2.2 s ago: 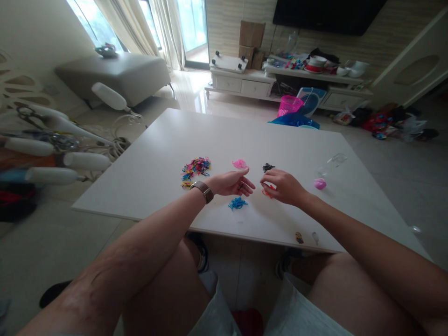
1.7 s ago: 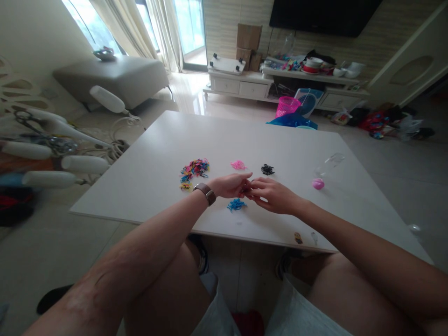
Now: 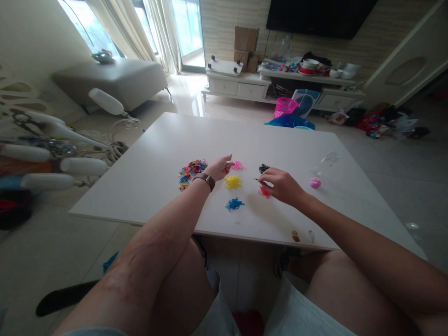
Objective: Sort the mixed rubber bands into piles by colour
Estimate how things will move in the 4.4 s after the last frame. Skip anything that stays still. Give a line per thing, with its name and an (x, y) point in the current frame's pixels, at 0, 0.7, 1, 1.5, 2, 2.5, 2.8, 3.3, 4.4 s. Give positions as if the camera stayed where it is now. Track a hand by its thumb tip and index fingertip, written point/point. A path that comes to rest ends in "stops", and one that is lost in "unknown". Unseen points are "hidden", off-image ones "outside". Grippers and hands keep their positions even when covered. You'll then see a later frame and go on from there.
black rubber band: (257, 179) (271, 169) hidden hidden hidden hidden hidden hidden hidden
red rubber band: hidden hidden hidden hidden hidden (248, 176) (265, 178) (268, 190) hidden
left hand: (232, 156)/(232, 159) (227, 164)/(228, 153) (232, 167)/(235, 155) (243, 172)/(247, 160) (249, 175)/(254, 165) (250, 173)/(254, 167) (243, 169)/(246, 163) (237, 163)/(240, 159) (199, 179)/(203, 174)
right hand: (262, 182)/(260, 187) (275, 170)/(273, 170) (274, 164)/(272, 166) (255, 183)/(247, 180) (253, 187)/(243, 181) (255, 185)/(247, 182) (269, 180)/(265, 181) (272, 193)/(269, 195) (275, 193)/(272, 195)

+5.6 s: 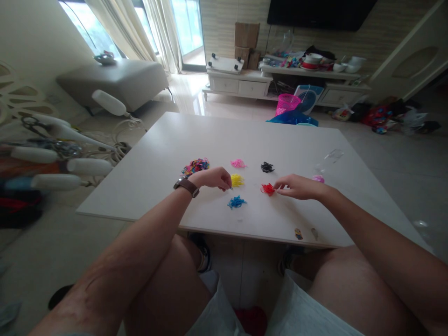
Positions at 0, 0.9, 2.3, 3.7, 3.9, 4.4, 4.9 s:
blue rubber band: (232, 189) (241, 198) hidden hidden hidden hidden hidden
left hand: (227, 191)/(230, 190) (242, 201)/(247, 194) (196, 157)/(196, 154) (199, 171)/(201, 167) (198, 171)/(201, 167) (199, 165)/(197, 160) (201, 164)/(198, 160)
right hand: (277, 193)/(273, 194) (267, 199)/(261, 198) (273, 174)/(269, 169) (273, 178)/(271, 177) stops

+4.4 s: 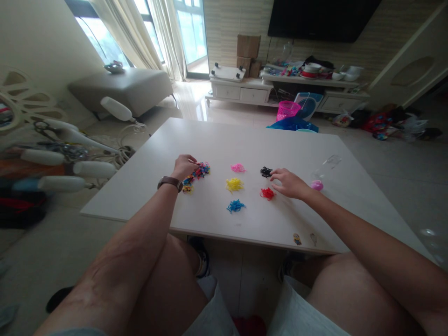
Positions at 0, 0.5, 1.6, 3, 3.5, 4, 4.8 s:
yellow rubber band: hidden hidden hidden hidden hidden (253, 179) (237, 182)
left hand: (200, 169)/(198, 165) (202, 168)/(199, 164) (206, 168)/(201, 166) (256, 186)/(255, 181) (255, 189)/(255, 183) (250, 187)/(254, 186) (239, 180)/(236, 182)
right hand: (273, 184)/(271, 184) (273, 185)/(270, 185) (272, 186)/(270, 186) (259, 190)/(250, 181) (258, 189)/(250, 185) (260, 184)/(253, 180) (262, 185)/(255, 183)

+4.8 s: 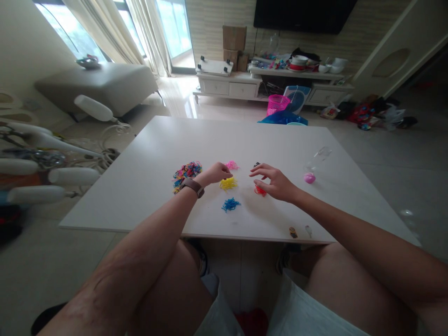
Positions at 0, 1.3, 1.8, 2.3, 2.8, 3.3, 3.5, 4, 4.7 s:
red rubber band: hidden (245, 183) (260, 182) (263, 188) (263, 189) hidden hidden hidden hidden
black rubber band: hidden hidden hidden hidden hidden (240, 172) (245, 175) (246, 175) (264, 166)
left hand: (233, 178)/(230, 180) (245, 176)/(248, 177) (239, 173)/(240, 172) (236, 166)/(232, 166) (233, 159)/(229, 159) (241, 156)/(248, 162) (248, 158)/(257, 166) (250, 159)/(256, 168) (248, 175)/(260, 162)
right hand: (256, 181)/(249, 179) (249, 193)/(242, 191) (261, 182)/(259, 185) (263, 189)/(265, 193) (263, 189)/(263, 192) (258, 186)/(250, 181) (255, 189)/(244, 182) (253, 191)/(244, 184) (268, 171)/(265, 165)

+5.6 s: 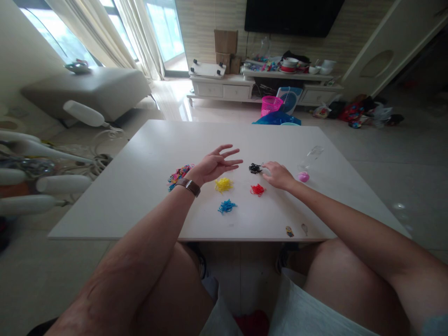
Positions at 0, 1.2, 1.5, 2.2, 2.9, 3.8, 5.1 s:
left hand: (227, 163)/(233, 145) (215, 158)/(216, 141) (216, 158)/(216, 141) (194, 154)/(192, 137) (161, 166)/(154, 151) unknown
right hand: (264, 174)/(261, 168) (264, 170)/(263, 170) (263, 167)/(265, 168) (283, 173)/(280, 146) (287, 167)/(286, 145) (282, 169)/(279, 153) (276, 166)/(274, 158)

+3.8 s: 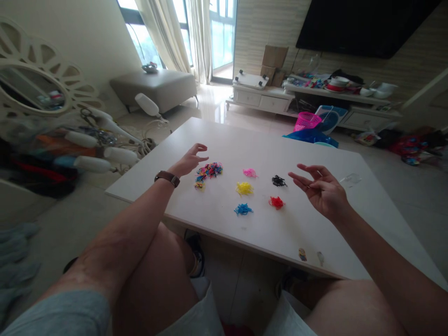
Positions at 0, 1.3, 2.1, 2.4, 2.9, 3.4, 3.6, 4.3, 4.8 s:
right hand: (309, 188)/(310, 171) (302, 184)/(302, 175) (299, 184)/(298, 177) (298, 184)/(296, 178) (297, 184)/(296, 179) (296, 185)/(294, 180) stops

